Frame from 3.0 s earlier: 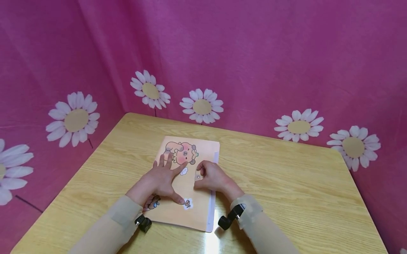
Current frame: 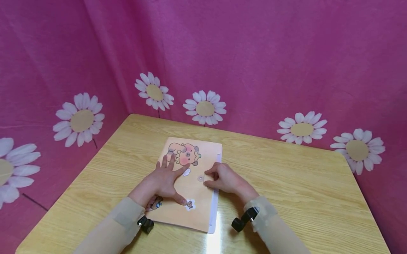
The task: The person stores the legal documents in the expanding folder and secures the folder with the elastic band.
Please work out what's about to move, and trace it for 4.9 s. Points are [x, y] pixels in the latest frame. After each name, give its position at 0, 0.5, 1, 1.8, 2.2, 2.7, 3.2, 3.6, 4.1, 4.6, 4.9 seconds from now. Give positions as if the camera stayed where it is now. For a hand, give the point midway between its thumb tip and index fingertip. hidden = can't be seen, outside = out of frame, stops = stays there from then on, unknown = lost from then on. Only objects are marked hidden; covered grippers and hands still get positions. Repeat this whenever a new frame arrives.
white elastic band: [205, 179] [205, 179] [205, 180] [207, 177] [206, 177] [206, 176] [200, 175] [198, 177] stops

